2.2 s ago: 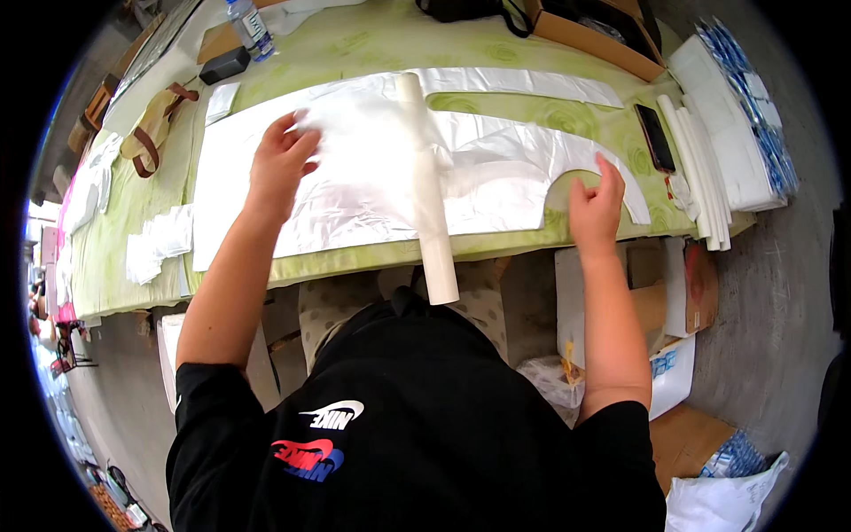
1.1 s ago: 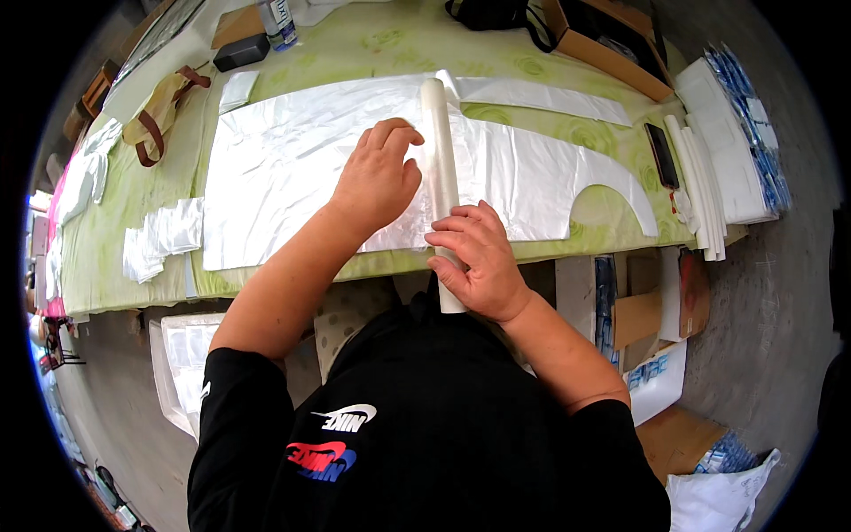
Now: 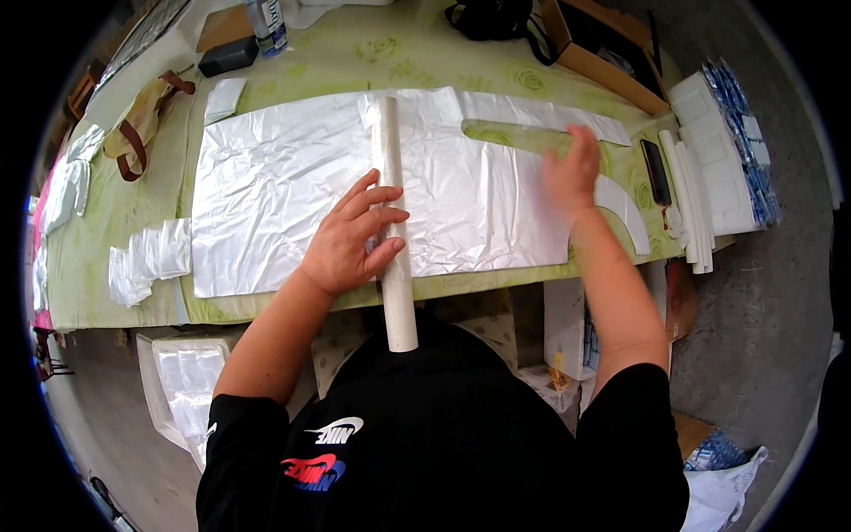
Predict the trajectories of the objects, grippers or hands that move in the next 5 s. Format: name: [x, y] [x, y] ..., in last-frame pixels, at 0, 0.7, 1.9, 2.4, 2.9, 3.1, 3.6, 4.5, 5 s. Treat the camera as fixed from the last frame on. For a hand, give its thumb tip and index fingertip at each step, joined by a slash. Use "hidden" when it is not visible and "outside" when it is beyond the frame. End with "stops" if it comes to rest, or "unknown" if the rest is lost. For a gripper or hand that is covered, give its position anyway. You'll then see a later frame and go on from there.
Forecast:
white foam tube: [392, 221] [391, 219] [220, 223] [255, 199] [388, 196] [393, 211] [456, 190] [467, 159] [467, 159]
thin white plastic apron: [352, 193] [303, 201] [216, 201] [248, 169] [384, 162] [355, 135] [352, 175] [419, 291] [398, 209]
left hand: [399, 240]/[400, 220] [363, 210]/[370, 187] [238, 215]/[206, 176] [239, 170]/[254, 153] [401, 174]/[366, 122] [363, 116]/[333, 86] [370, 171]/[366, 148] [387, 322]/[396, 279] [391, 253]/[375, 199]
right hand: [544, 149]/[567, 121] [369, 265]/[353, 236] [411, 256]/[407, 248] [388, 291]/[386, 246] [395, 302]/[416, 234] [446, 339]/[433, 296] [512, 280]/[522, 245] [419, 272]/[412, 266] [414, 221]/[423, 215]

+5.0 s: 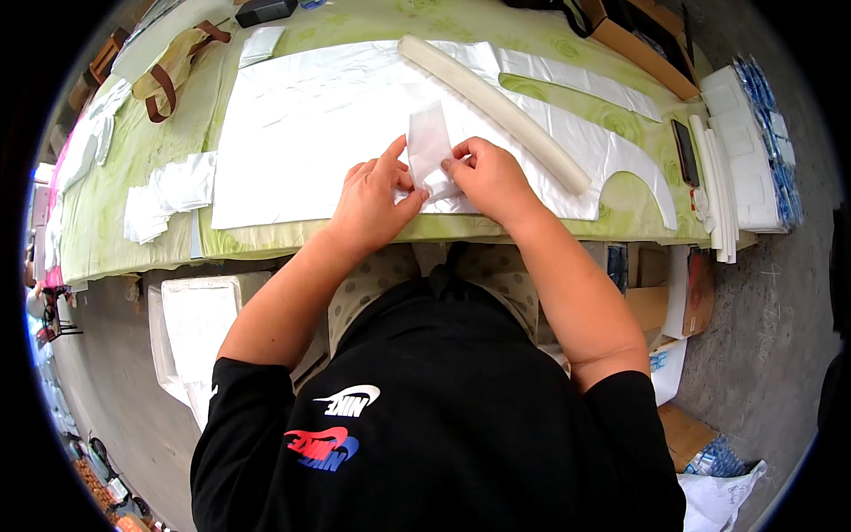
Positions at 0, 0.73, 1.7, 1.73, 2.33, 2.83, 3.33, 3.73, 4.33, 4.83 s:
thin white plastic apron: [431, 153] [429, 172] [433, 191] [435, 190] [433, 209] [428, 179] [434, 184] [420, 214] [403, 256] [197, 179]
left hand: [420, 195]/[408, 141] [438, 208]/[427, 138] [416, 206]/[421, 165] [415, 205]/[420, 165] [405, 213]/[409, 198] [406, 195]/[397, 149] [422, 210]/[432, 162] [405, 253]/[411, 245] [391, 250]/[373, 225] [195, 183]/[202, 164]
right hand: [446, 166]/[455, 162] [439, 161]/[451, 160] [462, 214]/[463, 202] [460, 213]/[461, 200] [453, 218]/[456, 207] [449, 195]/[460, 199] [448, 194]/[444, 157] [439, 218]/[433, 184] [428, 236]/[429, 213] [429, 232]/[428, 221]

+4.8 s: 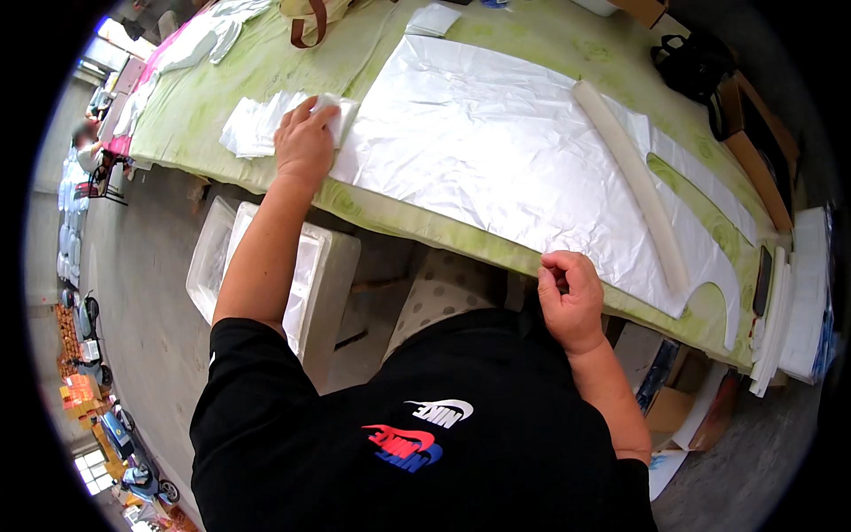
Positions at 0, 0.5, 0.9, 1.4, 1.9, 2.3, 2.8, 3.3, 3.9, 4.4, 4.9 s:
white foam tube: [638, 178] [638, 178] [629, 196] [613, 217] stops
thin white plastic apron: [328, 121] [311, 128] [333, 121] stops
thin white plastic apron: [525, 153] [525, 153] [525, 153] [525, 153] [571, 193] [568, 191] [584, 198] [606, 191] [537, 172] [516, 149] [516, 149]
left hand: [320, 122]/[333, 108] [324, 131]/[338, 107] [347, 131]/[353, 98] [598, 266]/[626, 237] [650, 282]/[657, 263] [655, 257]/[649, 249] [659, 275]/[664, 256] [704, 201]/[695, 194] [449, 104]/[430, 81] [578, 216]/[593, 183] [574, 223]/[585, 186]
right hand: [542, 273]/[547, 263] [548, 271]/[550, 258] [643, 281]/[662, 254] [594, 310]/[618, 285] [624, 307]/[632, 291] [642, 338]/[650, 326] [703, 259]/[726, 253] [697, 253]/[720, 240] [712, 270]/[735, 271] [678, 284]/[692, 272] [582, 287]/[596, 264]

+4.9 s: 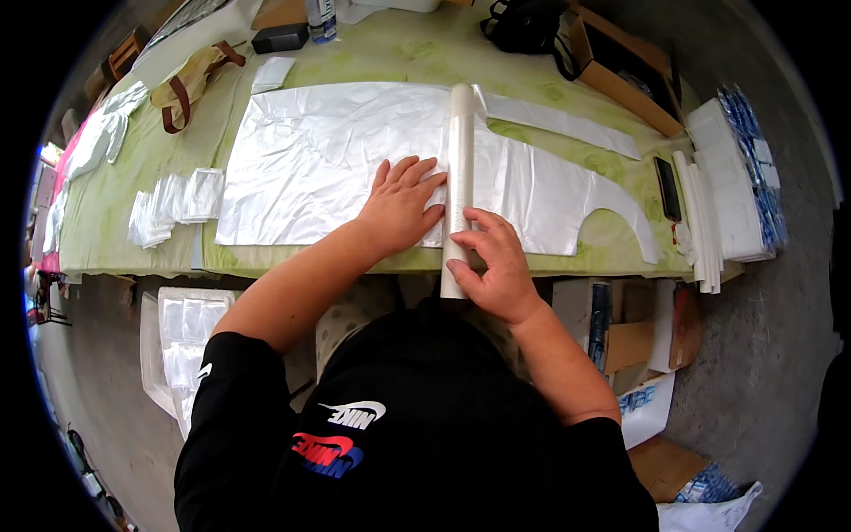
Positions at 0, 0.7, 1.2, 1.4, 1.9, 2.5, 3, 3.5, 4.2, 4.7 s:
thin white plastic apron: [379, 164] [377, 171] [426, 149] [515, 174] [457, 178] [451, 180] [448, 179] [454, 182] [456, 182] [462, 182]
left hand: [436, 209]/[437, 172] [354, 156]/[336, 123] [502, 61]/[500, 52] [669, 170]/[667, 149] [509, 249]/[525, 220] [527, 237]/[520, 225] [522, 217]/[513, 215] [525, 219]/[514, 217] [519, 200]/[514, 203] [512, 212]/[505, 209]
right hand: [456, 263]/[460, 238] [478, 261]/[488, 235] [481, 211]/[533, 162] [557, 143]/[562, 105] [664, 225]/[658, 222] [583, 262]/[581, 254] [552, 270]/[559, 259] [545, 231]/[564, 215] [559, 237]/[574, 223] [576, 179]/[596, 160]

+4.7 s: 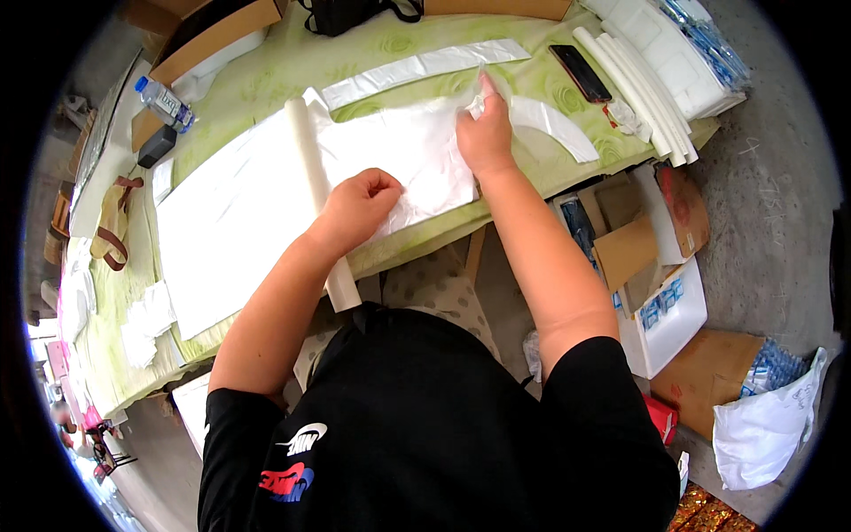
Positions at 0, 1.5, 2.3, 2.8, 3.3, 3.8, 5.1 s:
white foam tube: [316, 199] [316, 199] [307, 206] [279, 222] [270, 222] [270, 224] [200, 267]
thin white plastic apron: [352, 180] [274, 210] [257, 215] [252, 216] [265, 214] [248, 222] [191, 257]
left hand: [396, 188]/[394, 186] [324, 231]/[314, 194] [307, 209]/[306, 168] [299, 238]/[297, 203] [287, 251]/[282, 215] [284, 247]/[280, 214] [198, 276]/[181, 243]
right hand: [458, 115]/[472, 83] [431, 162]/[427, 147] [338, 262]/[324, 248] [315, 198]/[299, 172] [429, 74]/[454, 55] [321, 154]/[320, 114] [297, 319]/[287, 314]

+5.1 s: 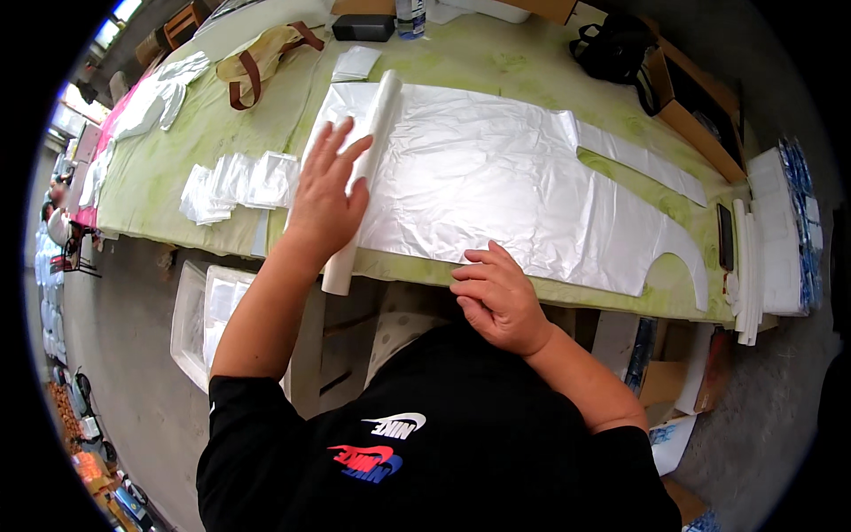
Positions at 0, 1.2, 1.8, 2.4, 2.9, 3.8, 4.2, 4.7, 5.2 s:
white foam tube: [362, 177] [452, 192] [507, 234] [545, 215] [534, 158] [540, 161] stops
thin white plastic apron: [362, 160] [453, 161] [462, 136] [443, 169] [457, 214] [464, 217] [461, 211] [461, 244] [455, 268]
left hand: [354, 183]/[362, 139] [459, 155]/[447, 119] [458, 103]/[438, 83] [465, 196]/[464, 162] [481, 311]/[484, 238] [442, 246]/[436, 199] [459, 251]/[457, 200] [463, 278]/[466, 225] [425, 270]/[453, 249]
right hand: [459, 301]/[456, 292] [452, 294]/[461, 242] [549, 357]/[538, 318] [591, 326]/[594, 285] [584, 221]/[582, 183] [481, 226]/[484, 234] [474, 212]/[481, 222] [477, 264]/[484, 243] [488, 288]/[471, 260]

